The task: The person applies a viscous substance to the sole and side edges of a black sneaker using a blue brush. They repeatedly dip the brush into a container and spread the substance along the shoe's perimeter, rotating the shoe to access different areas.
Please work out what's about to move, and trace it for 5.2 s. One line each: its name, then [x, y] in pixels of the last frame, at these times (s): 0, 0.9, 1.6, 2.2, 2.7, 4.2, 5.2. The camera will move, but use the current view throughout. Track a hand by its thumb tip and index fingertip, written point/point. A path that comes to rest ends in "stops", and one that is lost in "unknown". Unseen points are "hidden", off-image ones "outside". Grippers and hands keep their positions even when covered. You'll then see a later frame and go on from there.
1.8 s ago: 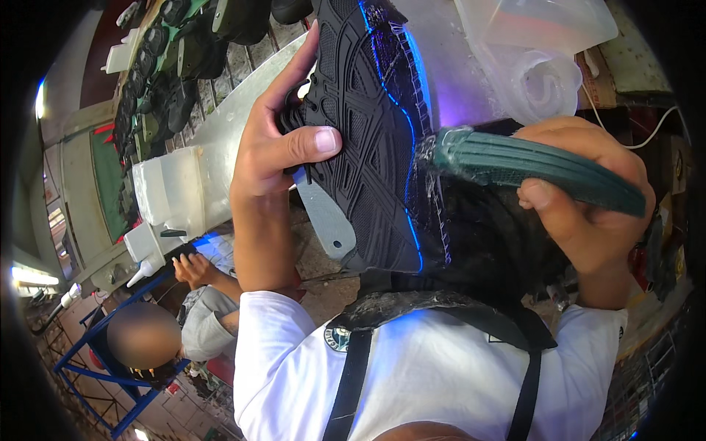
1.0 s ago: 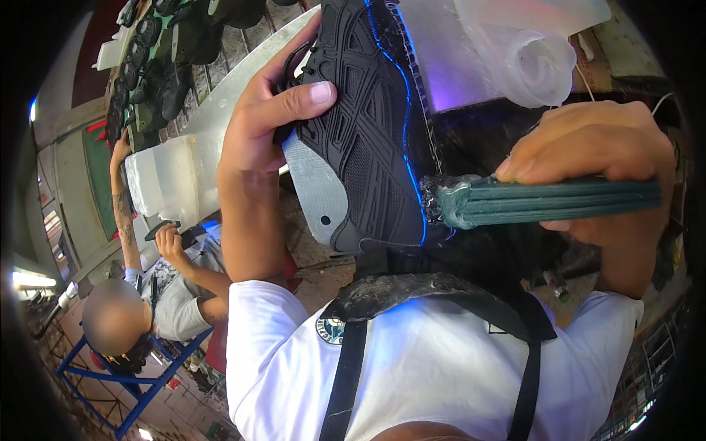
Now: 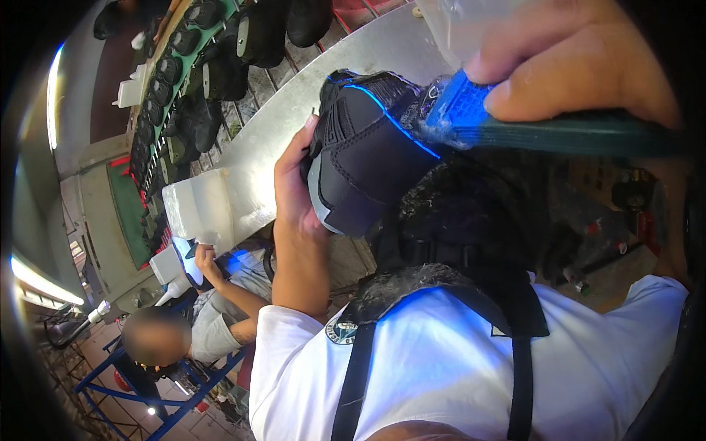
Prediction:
blue-green glue brush: [541, 127] [520, 92] [504, 121] [451, 90] [512, 196] [598, 131] outside
black sneaker on a last: [370, 152] [346, 168] [350, 175] [353, 176] [351, 169] outside outside
left hand: [305, 126]/[335, 110] [339, 181]/[384, 184] [369, 179]/[417, 177] [303, 144]/[331, 108] [292, 141]/[315, 107] outside [247, 8]/[224, 1]
right hand: [524, 116]/[489, 82] [504, 85]/[468, 59] [524, 145]/[515, 135] [467, 93]/[442, 72] [525, 212]/[512, 150] [596, 143]/[591, 137] outside

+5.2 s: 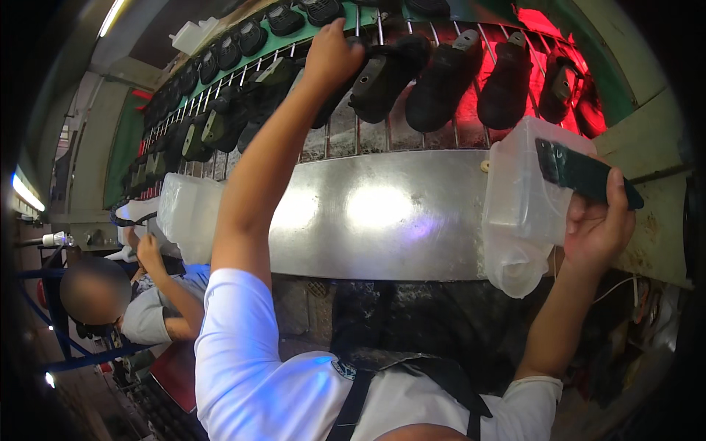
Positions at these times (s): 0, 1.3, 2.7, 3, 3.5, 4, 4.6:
blue-green glue brush: [585, 174] [540, 275] [409, 350] [433, 281] [438, 265] [454, 229] [437, 272]
black sneaker on a last: [336, 90] [353, 168] [367, 275] [362, 273] stops
left hand: [357, 43]/[341, 19] [380, 233]/[346, 144] [372, 293]/[338, 304] [365, 294]/[330, 297] [366, 297]/[331, 304] [371, 303]/[340, 311] [369, 299]/[338, 310]
right hand: [618, 165]/[592, 158] [534, 277]/[539, 263] [415, 365]/[407, 336] [426, 293]/[430, 275] [437, 274]/[433, 259] [438, 235]/[447, 220] [435, 280]/[434, 269]

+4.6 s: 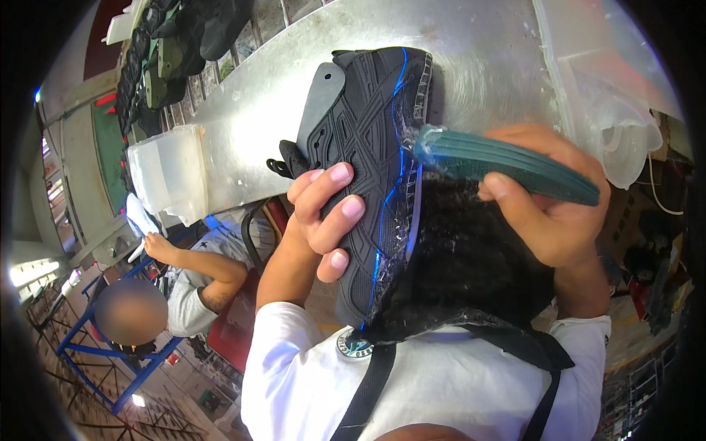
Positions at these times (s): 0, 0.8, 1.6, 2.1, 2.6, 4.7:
blue-green glue brush: [502, 164] [502, 246] [518, 233] [512, 334] [516, 379] hidden
black sneaker on a last: [370, 176] [376, 184] [380, 191] [395, 214] [411, 229] [513, 159]
left hand: [395, 218]/[338, 258] [382, 227]/[370, 245] [379, 220]/[370, 247] [381, 228]/[385, 229] [392, 199]/[399, 212] [455, 161]/[500, 23]
right hand: [500, 179]/[497, 159] [499, 259]/[495, 232] [510, 245]/[511, 214] [503, 340]/[515, 306] [510, 390]/[527, 357] unknown

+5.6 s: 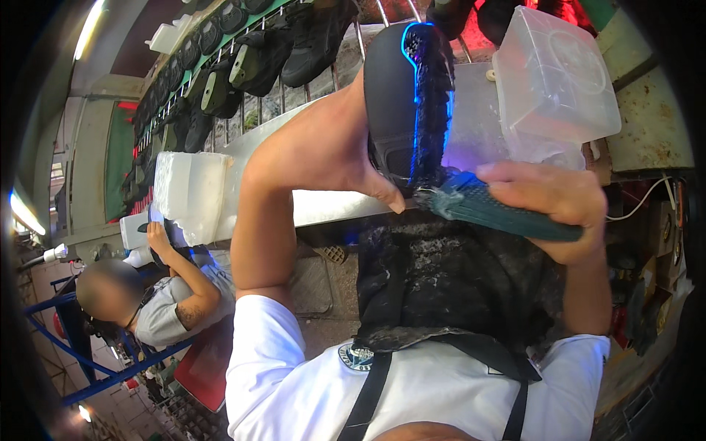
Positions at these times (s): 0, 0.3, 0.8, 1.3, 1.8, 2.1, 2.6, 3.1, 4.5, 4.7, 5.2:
blue-green glue brush: [499, 211] [547, 115] [528, 148] [497, 149] [498, 165] [497, 145] [520, 110] [591, 123] [519, 230] [545, 250] [560, 215]
black sneaker on a last: [408, 105] [410, 104] [411, 118] [403, 129] [403, 127] [404, 119] [401, 106] [384, 100] [422, 201] [419, 202] [427, 206]
left hand: [397, 200]/[424, 98] [386, 188]/[418, 89] [409, 160]/[423, 44] [418, 130]/[413, 33] [415, 134]/[400, 34] [436, 145]/[404, 31] [409, 149]/[388, 46] [378, 194]/[365, 83] [394, 202]/[399, 114] [388, 209]/[402, 115] [400, 222]/[411, 118]
right hand: [512, 216]/[500, 188] [567, 148]/[550, 81] [546, 165]/[523, 131] [507, 169]/[488, 139] [506, 173]/[497, 145] [496, 155]/[491, 126] [517, 119]/[502, 99] [621, 131]/[597, 100] [533, 258]/[524, 211] [560, 275]/[556, 239] [559, 236]/[562, 198]

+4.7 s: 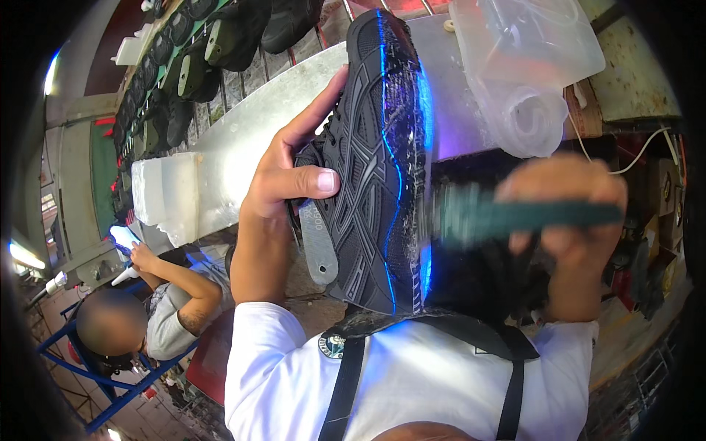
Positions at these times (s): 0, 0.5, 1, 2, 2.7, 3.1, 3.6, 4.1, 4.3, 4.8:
blue-green glue brush: [521, 215] [536, 171] [500, 240] [504, 242] [524, 172] [560, 224] [596, 191] [592, 173] [567, 159] [591, 202]
black sneaker on a last: [373, 171] [378, 175] [372, 163] [362, 179] [357, 182] [357, 174] [348, 184] [340, 186] [332, 192] [341, 206]
left hand: [331, 184]/[348, 81] [343, 197]/[355, 82] [336, 169]/[343, 74] [328, 165]/[343, 75] [304, 143]/[331, 86] [297, 128]/[325, 80] [280, 165]/[315, 146] [319, 199]/[362, 205] [327, 209]/[375, 219] [360, 225]/[403, 250]
right hand: [543, 245]/[534, 201] [537, 197]/[537, 150] [498, 264]/[501, 218] [500, 266]/[492, 219] [540, 189]/[525, 134] [576, 248]/[560, 197] [591, 175]/[540, 81] [565, 179]/[506, 105] [552, 179]/[508, 121] [591, 234]/[581, 200]

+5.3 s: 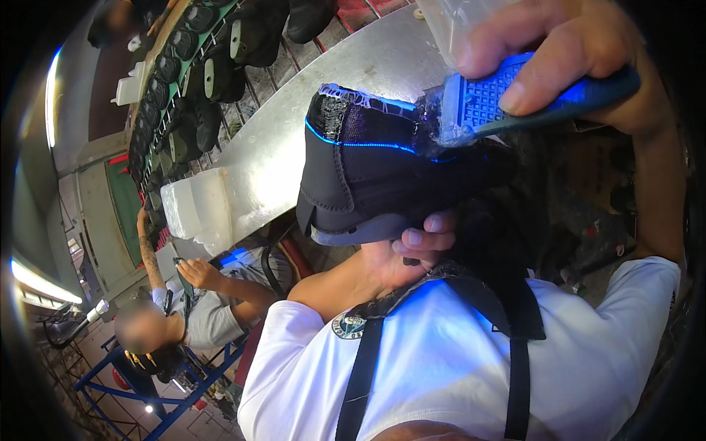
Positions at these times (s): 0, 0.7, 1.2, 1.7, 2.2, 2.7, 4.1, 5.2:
blue-green glue brush: [527, 99] [426, 56] [463, 71] [500, 117] [570, 94] [554, 98] outside [498, 89]
black sneaker on a last: [381, 171] [383, 188] [374, 181] [346, 164] [244, 14] outside outside hidden
black sneaker on a last: hidden hidden hidden hidden hidden hidden [247, 73] [288, 104]
left hand: [407, 176]/[446, 187] [368, 162]/[397, 153] [329, 161]/[350, 128] [298, 160]/[326, 134] [258, 11]/outside outside [249, 36]/[230, 26] [314, 110]/[216, 70]
right hand: [553, 127]/[532, 110] [456, 32]/[423, 45] [465, 110]/[440, 54] [516, 131]/[493, 95] [571, 107]/[564, 73] [554, 106]/[542, 106] outside [489, 88]/[494, 81]

